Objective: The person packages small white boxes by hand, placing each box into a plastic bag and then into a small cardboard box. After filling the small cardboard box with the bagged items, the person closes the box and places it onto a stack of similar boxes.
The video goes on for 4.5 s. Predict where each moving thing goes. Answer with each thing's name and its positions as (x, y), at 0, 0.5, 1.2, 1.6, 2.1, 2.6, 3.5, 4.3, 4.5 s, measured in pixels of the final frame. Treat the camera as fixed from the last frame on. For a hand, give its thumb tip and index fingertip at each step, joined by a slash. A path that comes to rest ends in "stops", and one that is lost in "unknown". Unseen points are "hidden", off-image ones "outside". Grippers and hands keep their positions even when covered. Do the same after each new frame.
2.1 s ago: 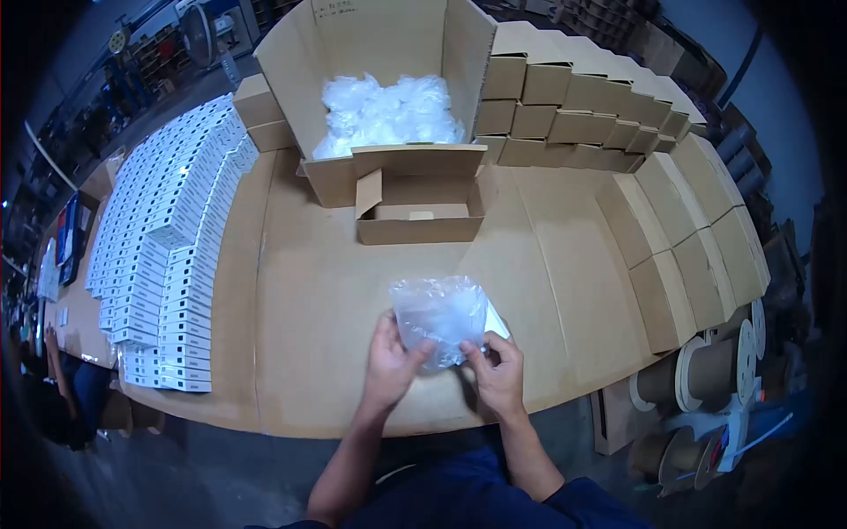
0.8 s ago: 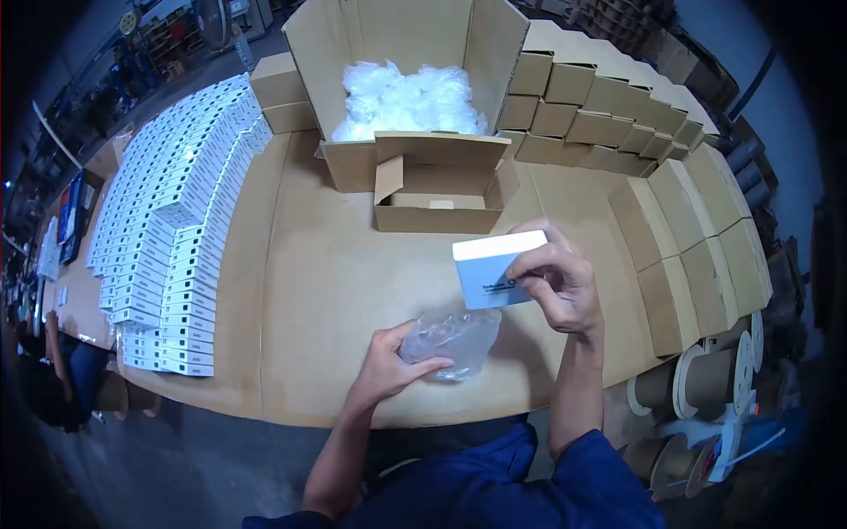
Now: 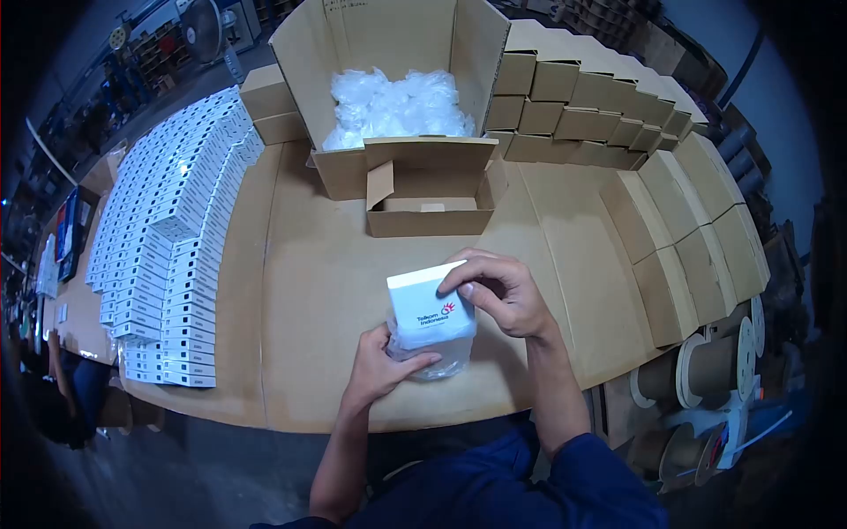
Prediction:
small white box with logo: (431, 305) (415, 305) (418, 326) (426, 317) (432, 323) (426, 323) (462, 174) (475, 187) (479, 186)
clear plastic bag: (431, 348) (418, 342) (418, 322) (425, 317) (432, 320) (425, 321) (462, 174) (475, 186) (480, 185)
left hand: (438, 356)/(426, 327) (382, 320)/(400, 307) (372, 319)/(399, 306) (401, 317)/(389, 282) (399, 311)/(416, 310) (396, 312)/(402, 290) (380, 247)/(379, 204) (381, 256)/(381, 209) (344, 271)/(333, 221)
right hand: (466, 292)/(445, 290) (459, 300)/(452, 278) (456, 313)/(453, 299) (439, 327)/(444, 297) (461, 305)/(447, 297) (442, 338)/(434, 312) (476, 191)/(481, 181) (482, 190)/(486, 192) (479, 204)/(487, 182)

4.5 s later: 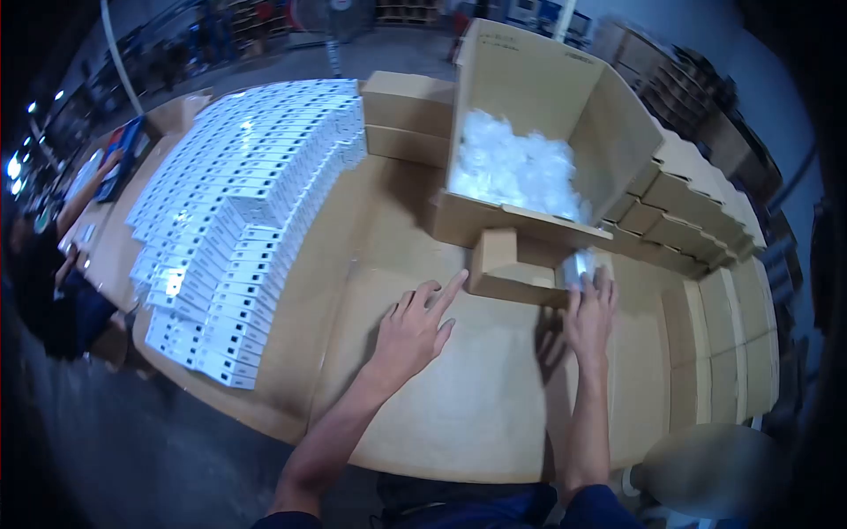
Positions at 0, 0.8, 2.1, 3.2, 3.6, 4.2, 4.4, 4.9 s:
small white box with logo: hidden hidden (603, 149) (567, 333) (535, 377) (542, 377) (536, 380) (533, 393)
clear plastic bag: hidden hidden hidden (532, 355) (514, 374) (506, 393) (500, 393) (514, 410)
left hand: (448, 324)/(460, 276) (245, 225)/(243, 191) (534, 182)/(545, 176) (489, 348)/(486, 308) (509, 369)/(498, 369) (479, 377)/(481, 398) (457, 360)/(458, 367) (518, 391)/(510, 388)
right hand: (579, 291)/(591, 273) (279, 219)/(263, 167) (596, 160)/(587, 148) (580, 335)/(558, 345) (544, 375)/(521, 376) (532, 393)/(525, 386) (519, 399)/(519, 392) (518, 412)/(522, 408)

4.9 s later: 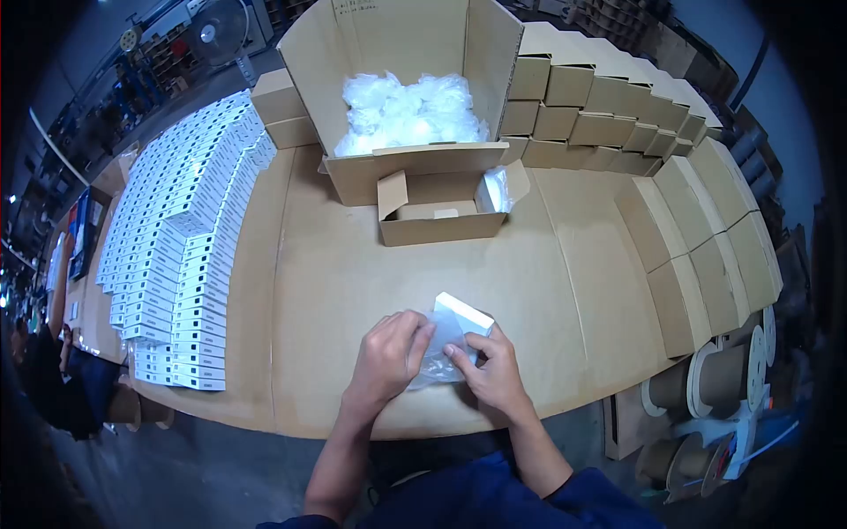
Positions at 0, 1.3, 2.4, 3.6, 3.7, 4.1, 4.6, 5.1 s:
small white box with logo: (459, 329) (447, 287) (438, 316) (427, 339) (427, 340) (420, 330) (426, 339) (422, 329)
clear plastic bag: (438, 350) (440, 351) (432, 351) (424, 342) (425, 342) (418, 329) (423, 338) (420, 330)
left hand: (432, 329)/(422, 327) (444, 375)/(429, 345) (401, 331)/(415, 320) (413, 341)/(419, 324) (408, 338)/(418, 331) (390, 324)/(407, 324) (387, 326)/(397, 311) (411, 342)/(414, 325)
right hand: (447, 352)/(453, 347) (462, 297)/(490, 271) (470, 323)/(467, 304) (443, 343)/(438, 332) (448, 339)/(439, 337) (447, 349)/(436, 336) (441, 350)/(439, 328) (452, 337)/(452, 320)

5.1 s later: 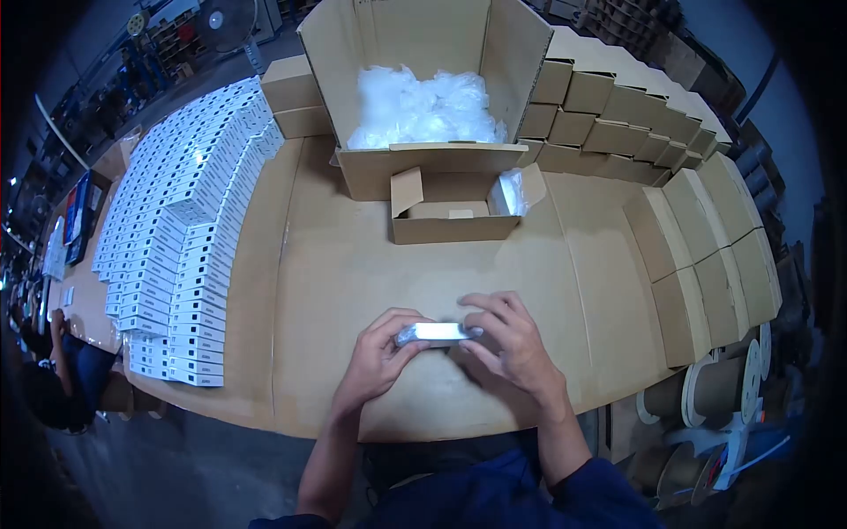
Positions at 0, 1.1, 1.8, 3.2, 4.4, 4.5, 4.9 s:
small white box with logo: (435, 332) (498, 189) (496, 197) stops
clear plastic bag: (433, 333) (498, 187) (497, 195) stops
small white box with logo: hidden hidden hidden (203, 196) (491, 40) (483, 48) (487, 148)
clear plastic bag: hidden hidden hidden hidden (432, 60) (426, 61) (461, 177)
left hand: (422, 345)/(426, 327) (402, 266)/(405, 216) (388, 279)/(382, 219) (205, 231)/(197, 215) (422, 68)/(424, 76) (413, 67)/(422, 73) (427, 214)/(441, 208)
right hand: (466, 341)/(467, 324) (503, 202)/(511, 199) (488, 228)/(513, 191) (234, 189)/(245, 156) (464, 49)/(474, 32) (448, 71)/(464, 47) (477, 165)/(470, 173)

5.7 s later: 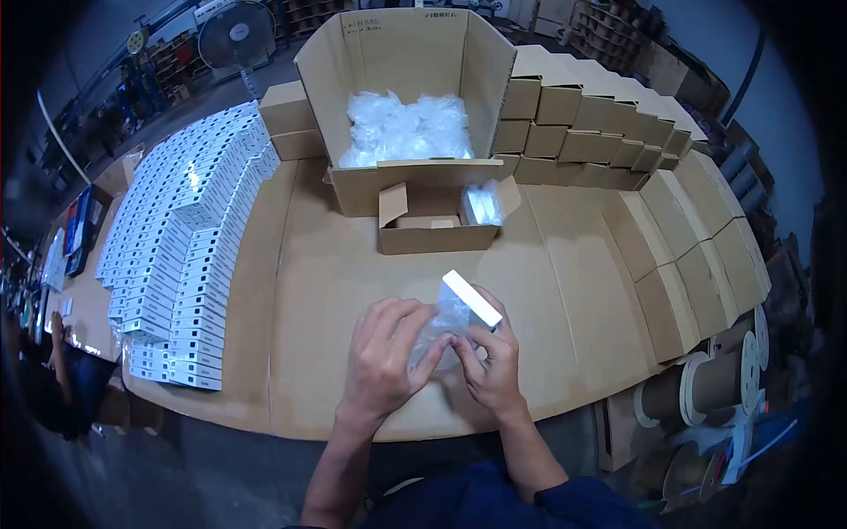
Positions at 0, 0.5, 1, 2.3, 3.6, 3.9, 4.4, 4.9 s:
small white box with logo: (467, 307) (457, 322) (467, 320) (436, 295) (415, 278) (425, 301) (405, 311) (401, 304)
clear plastic bag: (438, 332) (435, 346) (430, 318) (435, 343) (414, 341) (411, 346) (402, 353) (396, 343)
left hand: (442, 338)/(430, 313) (430, 312)/(423, 316) (445, 343)/(419, 306) (442, 357)/(421, 321) (391, 327)/(399, 322) (376, 326)/(394, 327) (379, 325)/(387, 316) (363, 320)/(379, 306)
right hand: (450, 337)/(456, 333) (447, 346)/(452, 340) (453, 342)/(455, 330) (473, 294)/(446, 292) (443, 284)/(455, 269) (448, 294)/(461, 282) (432, 317)/(433, 292) (426, 324)/(430, 316)

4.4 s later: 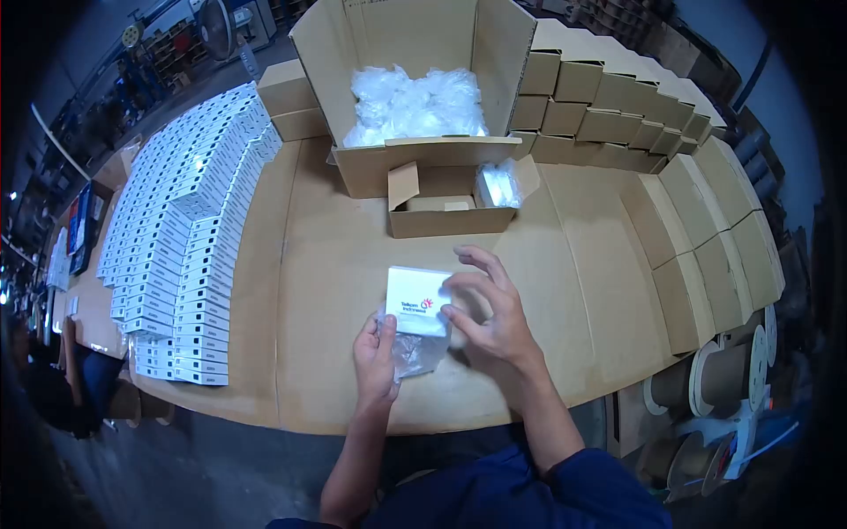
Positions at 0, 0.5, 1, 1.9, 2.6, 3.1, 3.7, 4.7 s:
small white box with logo: (418, 302) (414, 295) (414, 323) (428, 327) (430, 329) (432, 319) (445, 222) (478, 185)
clear plastic bag: (414, 345) (409, 336) (414, 322) (423, 326) (426, 325) (428, 320) (439, 219) (479, 181)
left hand: (390, 316)/(398, 306) (373, 312)/(389, 296) (377, 303)/(399, 293) (402, 323)/(417, 316) (389, 307)/(395, 285) (415, 330)/(415, 310) (404, 276)/(391, 223) (392, 260)/(393, 212)
right hand: (447, 310)/(449, 283) (440, 316)/(445, 309) (440, 322)/(443, 315) (442, 331)/(436, 329) (444, 341)/(435, 319) (450, 329)/(445, 300) (477, 250)/(479, 239) (481, 194)/(486, 193)

